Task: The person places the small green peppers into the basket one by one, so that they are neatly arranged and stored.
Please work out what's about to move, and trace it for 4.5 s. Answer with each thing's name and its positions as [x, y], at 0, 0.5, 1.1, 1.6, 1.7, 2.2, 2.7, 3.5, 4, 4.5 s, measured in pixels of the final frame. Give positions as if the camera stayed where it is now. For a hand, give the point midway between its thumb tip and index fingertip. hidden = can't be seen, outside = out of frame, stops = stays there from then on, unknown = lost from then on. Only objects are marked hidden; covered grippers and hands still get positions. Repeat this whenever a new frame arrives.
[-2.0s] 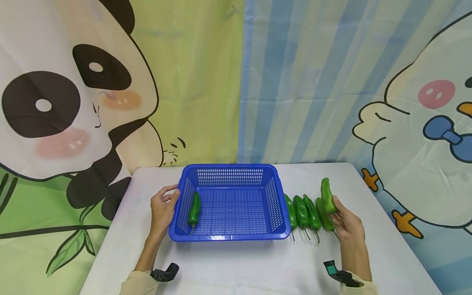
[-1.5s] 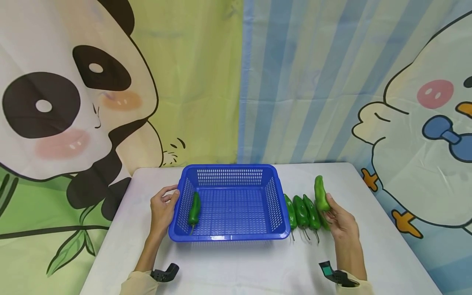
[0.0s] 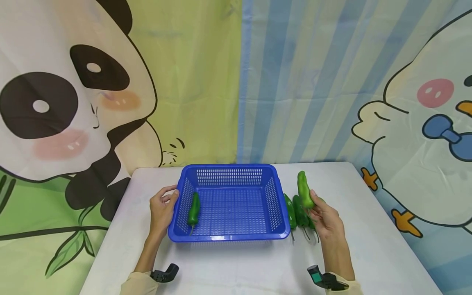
light green pepper: [304, 189] [298, 188] [289, 186] [277, 186] [274, 186] [261, 188] [251, 190] [244, 191] [238, 192] [233, 193]
right hand: [310, 195] [304, 193] [294, 190] [280, 189] [278, 189] [264, 191] [253, 192] [246, 193] [239, 194] [235, 194]

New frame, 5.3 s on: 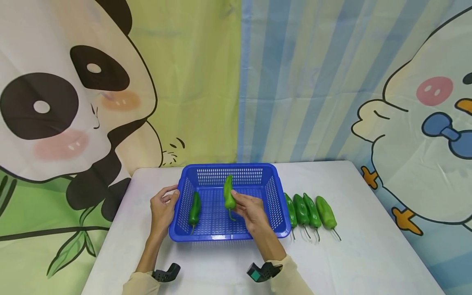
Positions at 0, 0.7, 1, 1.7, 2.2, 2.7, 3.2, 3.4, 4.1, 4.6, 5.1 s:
light green pepper: [229, 193] [220, 195] [215, 195] [208, 197] [207, 204] [206, 207] stops
right hand: [229, 194] [220, 196] [214, 198] [207, 200] [205, 205] [204, 207] [205, 207] [205, 208] [213, 205] [222, 197] [236, 189]

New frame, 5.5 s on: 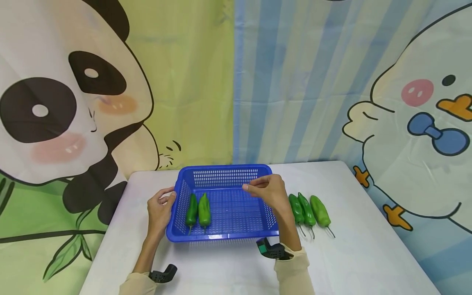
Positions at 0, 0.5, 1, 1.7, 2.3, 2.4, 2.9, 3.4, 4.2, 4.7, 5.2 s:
right hand: [246, 186] [270, 185] [288, 189] [316, 201] [325, 205] [326, 205] [327, 211] stops

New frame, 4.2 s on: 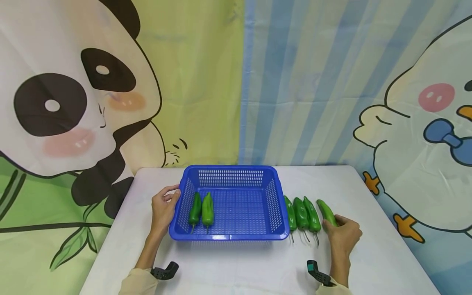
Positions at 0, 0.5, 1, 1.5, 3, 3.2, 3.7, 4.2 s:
light green pepper: [327, 213] [328, 213] [329, 213] [330, 211] [315, 199] [313, 198] [307, 193] [302, 190]
right hand: [332, 219] [334, 220] [334, 220] [333, 217] [320, 205] [318, 204] [311, 200] [305, 198]

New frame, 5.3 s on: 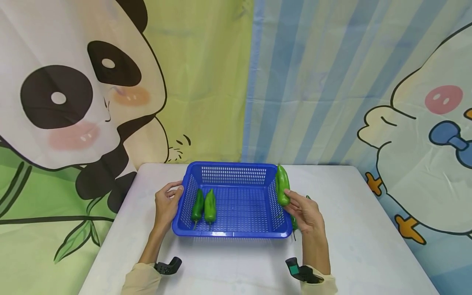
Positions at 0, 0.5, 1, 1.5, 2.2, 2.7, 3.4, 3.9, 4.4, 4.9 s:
light green pepper: [282, 185] [271, 186] [255, 187] [239, 190] [228, 196] [224, 201] [220, 205] stops
right hand: [285, 192] [273, 191] [257, 192] [239, 195] [228, 201] [223, 207] [218, 206] [217, 208] [221, 205] [236, 199]

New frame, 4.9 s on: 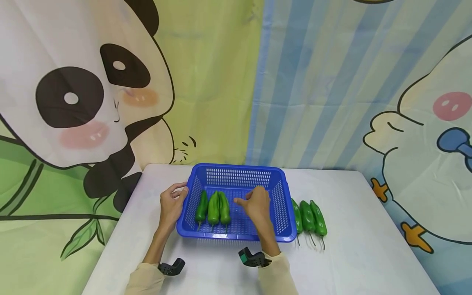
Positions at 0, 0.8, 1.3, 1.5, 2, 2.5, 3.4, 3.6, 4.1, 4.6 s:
right hand: [240, 201] [257, 191] [274, 188] [284, 188] [305, 195] [330, 208] [323, 223] stops

